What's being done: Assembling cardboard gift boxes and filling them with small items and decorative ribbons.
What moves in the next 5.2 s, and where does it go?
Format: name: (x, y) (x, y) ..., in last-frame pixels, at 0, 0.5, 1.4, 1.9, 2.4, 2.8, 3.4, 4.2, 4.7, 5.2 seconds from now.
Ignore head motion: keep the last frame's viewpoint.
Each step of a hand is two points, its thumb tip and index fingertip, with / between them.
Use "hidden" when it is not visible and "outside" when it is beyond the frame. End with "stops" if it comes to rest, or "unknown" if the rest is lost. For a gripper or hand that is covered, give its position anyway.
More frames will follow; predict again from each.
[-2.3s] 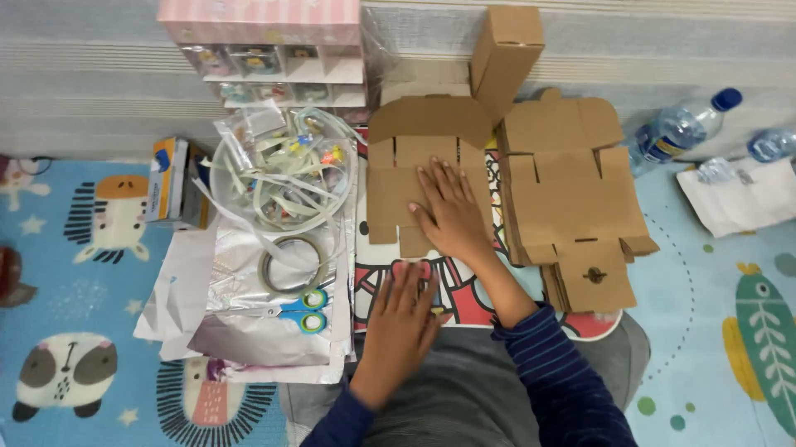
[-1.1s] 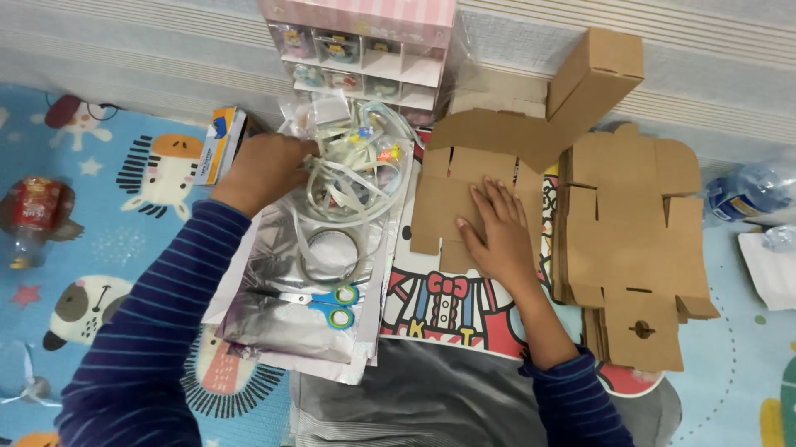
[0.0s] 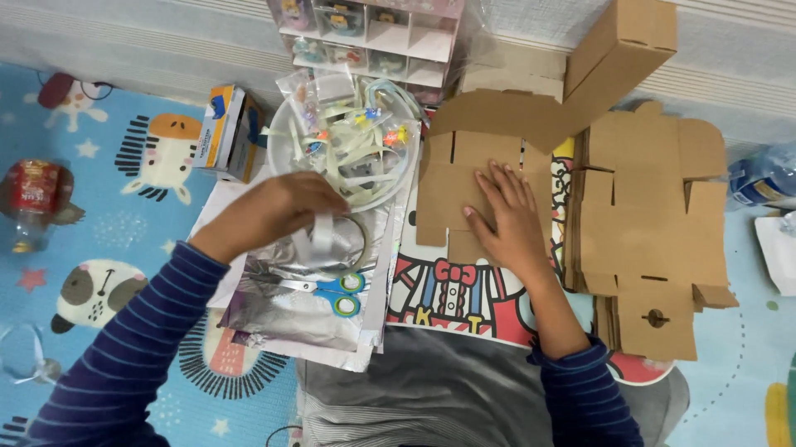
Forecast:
bunch of white and pastel satin ribbons: (323, 230) (300, 191) (495, 226) (397, 205) (475, 259) (490, 270) (460, 270) (499, 238) (540, 219) (524, 233)
left hand: (316, 209)/(345, 213) (367, 138)/(393, 135) (343, 239)/(367, 240) (353, 226)/(380, 218) (489, 215)/(502, 221) (515, 226)/(524, 238) (494, 238)/(513, 241) (362, 263)/(356, 290) (370, 255)/(361, 278) (350, 276)/(350, 299)
right hand: (466, 211)/(475, 173) (449, 215)/(480, 144) (625, 217)/(608, 205) outside (454, 294)/(433, 290) (434, 335)/(413, 330) (527, 242)/(502, 226) (656, 213)/(640, 221) (731, 169)/(725, 181) (728, 181)/(715, 185)

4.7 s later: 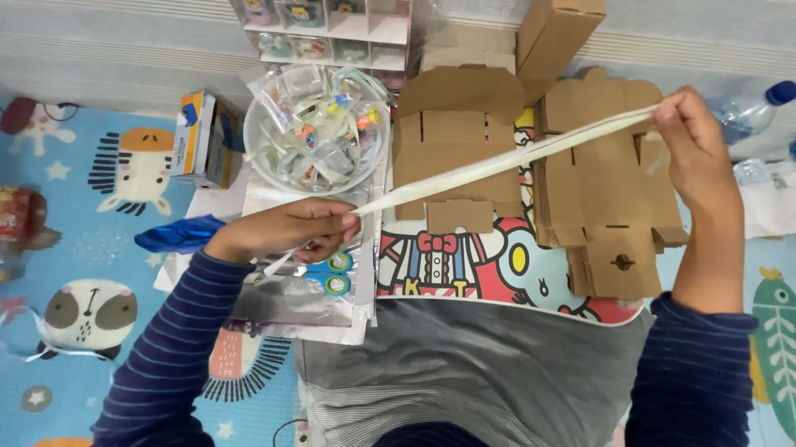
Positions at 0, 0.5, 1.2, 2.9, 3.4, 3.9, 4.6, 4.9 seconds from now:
bunch of white and pastel satin ribbons: (498, 164) (489, 184) (416, 159) (474, 200) (487, 201) (468, 211) (483, 188) (463, 195)
left hand: (349, 221)/(343, 244) (333, 247)/(336, 270) (327, 267)/(349, 269) (97, 402)/(94, 409) (340, 198)/(355, 200) (469, 184)/(477, 201) (464, 250)/(455, 248) (416, 187)/(392, 163)
right hand: (659, 109)/(656, 120) (660, 121)/(650, 128) (307, 179)/(301, 151) (485, 215)/(475, 231) (425, 257)/(420, 256) (462, 241)/(446, 244) (448, 253)/(463, 236) (472, 220)/(475, 204)

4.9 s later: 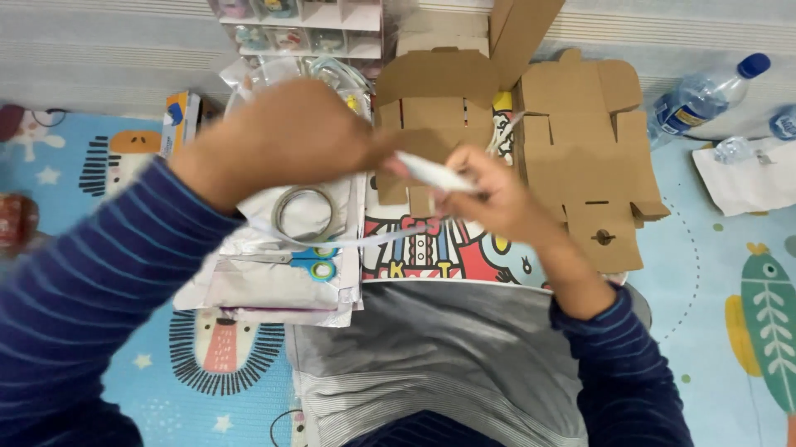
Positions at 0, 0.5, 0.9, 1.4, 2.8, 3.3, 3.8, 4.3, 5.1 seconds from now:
bunch of white and pastel satin ribbons: (435, 176) (443, 72) (481, 99) (449, 178) (431, 168) (421, 198) (441, 200) (448, 209) (449, 199)
left hand: (387, 169)/(363, 146) (248, 77)/(181, 65) (236, 156)/(247, 162) (305, 242)/(313, 261) (289, 260)/(299, 249) (316, 253)/(339, 240) (290, 209)/(338, 249) (322, 211)/(315, 268) (345, 226)/(377, 230)
right hand: (446, 201)/(449, 185) (627, 110)/(614, 80) (721, 61)/(710, 52) (585, 122)/(583, 124) (262, 123)/(254, 110) (363, 79)/(347, 3) (502, 252)/(442, 251) (529, 198)/(509, 191) (366, 274)/(349, 273)

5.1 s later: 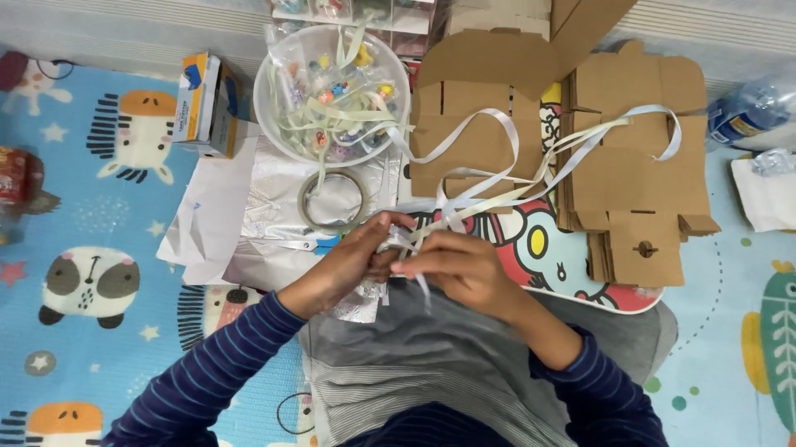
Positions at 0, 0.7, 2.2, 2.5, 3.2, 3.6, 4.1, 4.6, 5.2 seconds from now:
bunch of white and pastel satin ribbons: (504, 195) (512, 197) (492, 203) (504, 206) (529, 207) (577, 196) (498, 171) (555, 190) (506, 162)
left hand: (385, 214)/(415, 220) (387, 280)/(399, 300) (408, 169)/(412, 169) (369, 166)/(361, 186) (321, 289)/(400, 203) (371, 275)/(435, 197) (237, 226)/(260, 232) (336, 260)/(347, 288) (354, 234)/(360, 259)
right hand: (411, 270)/(392, 267) (400, 295)/(399, 258) unknown

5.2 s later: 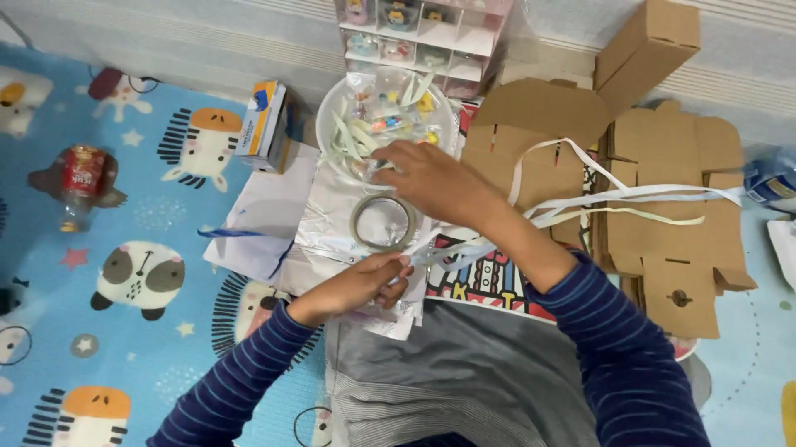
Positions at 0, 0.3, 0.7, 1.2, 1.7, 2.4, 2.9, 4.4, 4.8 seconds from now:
bunch of white and pastel satin ribbons: (553, 207) (568, 205) (549, 217) (570, 218) (573, 225) (563, 232) (586, 223) (566, 239) (567, 235)
left hand: (402, 257)/(405, 282) (404, 258)/(404, 279) (425, 245)/(423, 267) (490, 278)/(505, 296) (436, 270)/(430, 302) (456, 235)/(450, 267) (481, 251)/(471, 287) (466, 258)/(462, 285) (472, 262)/(473, 284)
right hand: (397, 191)/(380, 180) (431, 168)/(432, 158) (686, 157)/(702, 151) (529, 333)/(507, 316) (735, 287)/(726, 276) outside (502, 265)/(506, 259) (591, 285)/(576, 272) (506, 298)/(508, 266)

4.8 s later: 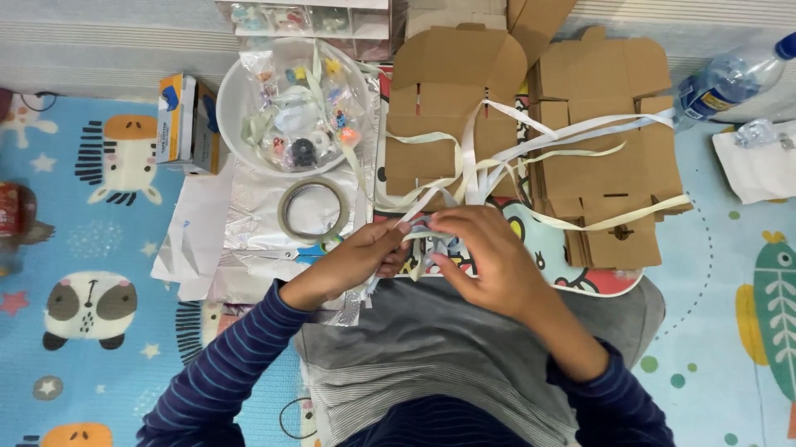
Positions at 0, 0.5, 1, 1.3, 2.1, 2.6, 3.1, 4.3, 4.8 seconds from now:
bunch of white and pastel satin ribbons: (488, 180) (484, 185) (489, 180) (489, 179) (467, 164) (473, 188) (500, 173) (491, 185) (497, 186)
left hand: (403, 226)/(407, 248) (406, 234)/(427, 254) (403, 245)/(420, 261) (403, 284)/(394, 277) (190, 238)/(179, 241) (341, 283)/(350, 290) (356, 273)/(360, 290) (404, 276)/(390, 303) (397, 267)/(368, 306)
right hand: (435, 257)/(430, 224) (436, 255)/(420, 249) (400, 270)/(394, 246) (399, 275)/(377, 228) (726, 110)/(696, 78) (600, 101)/(604, 95) (363, 168)/(370, 187) (506, 215)/(471, 224) (630, 146)/(607, 130)

